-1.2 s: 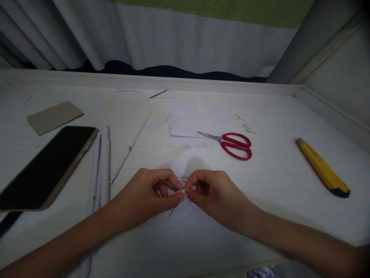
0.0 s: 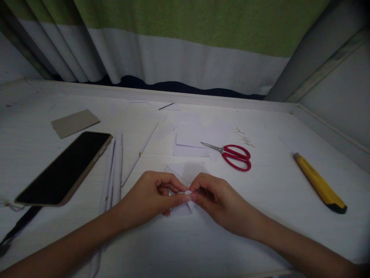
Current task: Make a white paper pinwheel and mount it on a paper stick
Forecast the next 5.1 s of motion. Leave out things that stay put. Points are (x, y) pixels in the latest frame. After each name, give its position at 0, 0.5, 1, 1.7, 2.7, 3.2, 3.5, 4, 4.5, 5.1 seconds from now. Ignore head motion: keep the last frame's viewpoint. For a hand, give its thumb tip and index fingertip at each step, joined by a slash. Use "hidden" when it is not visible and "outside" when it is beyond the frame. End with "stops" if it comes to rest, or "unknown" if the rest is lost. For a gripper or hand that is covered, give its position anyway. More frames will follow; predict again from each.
white paper pinwheel: (189, 194) (190, 191) (191, 191) (190, 200) (191, 206) stops
left hand: (193, 199)/(188, 195) (190, 201)/(183, 197) (189, 199)/(189, 196) (188, 205)/(186, 196) (188, 212)/(190, 200) (189, 215)/(190, 205) (189, 215)/(190, 206) (188, 216)/(186, 198) (190, 215)/(187, 204) (189, 215)/(186, 204)
right hand: (192, 196)/(190, 199) (210, 166)/(211, 164) (204, 178)/(207, 173) (200, 192)/(191, 191) (199, 203)/(192, 196) (193, 201)/(188, 201) (198, 200)/(189, 195) (196, 200)/(186, 197) (198, 199)/(189, 195) (199, 197)/(194, 196)

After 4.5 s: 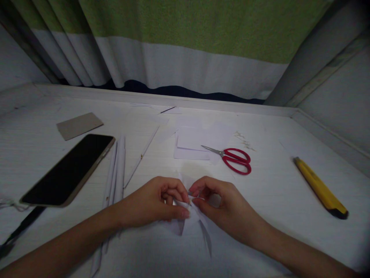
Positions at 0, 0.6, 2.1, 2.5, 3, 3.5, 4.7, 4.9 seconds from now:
left hand: (190, 218)/(188, 206) (190, 217)/(186, 206) (192, 215)/(188, 201) (192, 214)/(186, 202) (192, 211)/(186, 202) (192, 213)/(186, 203) (193, 212)/(188, 201) (192, 210)/(187, 200)
right hand: (198, 201)/(190, 197) (200, 200)/(195, 198) (201, 206)/(200, 207) (198, 206)/(200, 208) (196, 204)/(199, 208) (195, 204)/(201, 209) (196, 203)/(200, 205) (196, 204)/(200, 208)

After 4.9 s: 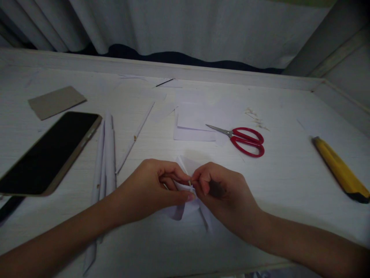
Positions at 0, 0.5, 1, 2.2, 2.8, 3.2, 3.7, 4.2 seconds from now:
white paper pinwheel: (193, 192) (192, 189) (193, 182) (194, 185) (198, 189) (198, 190) (197, 194) (197, 193)
left hand: (195, 198)/(190, 187) (196, 194)/(191, 183) (193, 193)/(192, 179) (197, 198)/(191, 189) (197, 200)/(193, 193) (197, 200)/(193, 190) (196, 205)/(194, 193) (196, 203)/(196, 192)
right hand: (201, 190)/(206, 197) (200, 190)/(205, 193) (206, 193)/(202, 175) (201, 191)/(201, 184) (203, 163)/(199, 150) (211, 163)/(204, 164) (199, 173)/(202, 178) (201, 180)/(197, 174)

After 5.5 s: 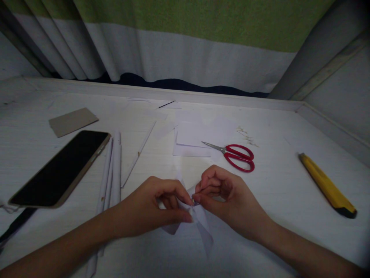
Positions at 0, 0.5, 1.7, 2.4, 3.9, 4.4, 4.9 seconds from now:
white paper pinwheel: (194, 209) (194, 208) (194, 206) (195, 206) (192, 202) (194, 216) (195, 233)
left hand: (191, 221)/(189, 207) (192, 219)/(188, 205) (193, 217)/(189, 208) (194, 218)/(192, 204) (191, 208)/(182, 202) (162, 172)/(174, 169) (166, 196)/(181, 214)
right hand: (196, 200)/(203, 188) (197, 200)/(204, 189) (199, 197)/(208, 188) (199, 198)/(209, 189) (195, 216)/(191, 190) (199, 227)/(189, 211) (211, 251)/(196, 244)

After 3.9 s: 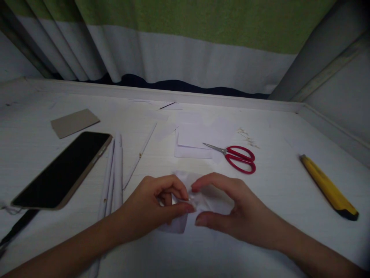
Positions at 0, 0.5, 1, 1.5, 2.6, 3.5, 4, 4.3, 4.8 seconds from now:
white paper pinwheel: (194, 204) (196, 218) (198, 235) (187, 241) (181, 241) (183, 240) (182, 240) (182, 239) (180, 236)
left hand: (193, 210)/(184, 204) (164, 174)/(176, 171) (168, 198)/(183, 216) (178, 222)/(189, 230) (172, 219)/(180, 235) (174, 225)/(180, 237) (175, 223)/(180, 237) (175, 220)/(179, 237) (174, 219)/(173, 237)
right hand: (197, 218)/(193, 192) (201, 229)/(191, 213) (214, 254)/(199, 247) (202, 264)/(186, 242) (193, 250)/(178, 240) (191, 247)/(178, 236) (190, 245)/(177, 236) (188, 243)/(178, 237) (183, 238)/(174, 234)

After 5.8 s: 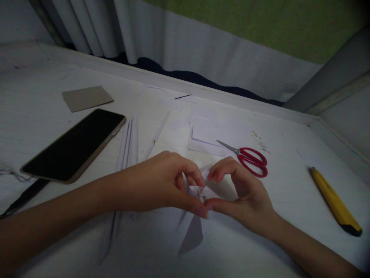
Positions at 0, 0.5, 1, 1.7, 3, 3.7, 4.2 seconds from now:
white paper pinwheel: (200, 197) (206, 191) (211, 180) (214, 178) (216, 176) (217, 163) (213, 161)
left hand: (209, 215)/(205, 192) (211, 209)/(207, 188) (211, 201)/(210, 181) (208, 197)/(208, 182) (207, 192)/(211, 184) (214, 177)/(220, 156) (212, 170)/(217, 155)
right hand: (206, 206)/(217, 184) (234, 170)/(233, 161) (219, 183)/(211, 168) (219, 189)/(214, 163) (215, 194)/(209, 165) (221, 182)/(233, 159) (220, 188)/(227, 169)

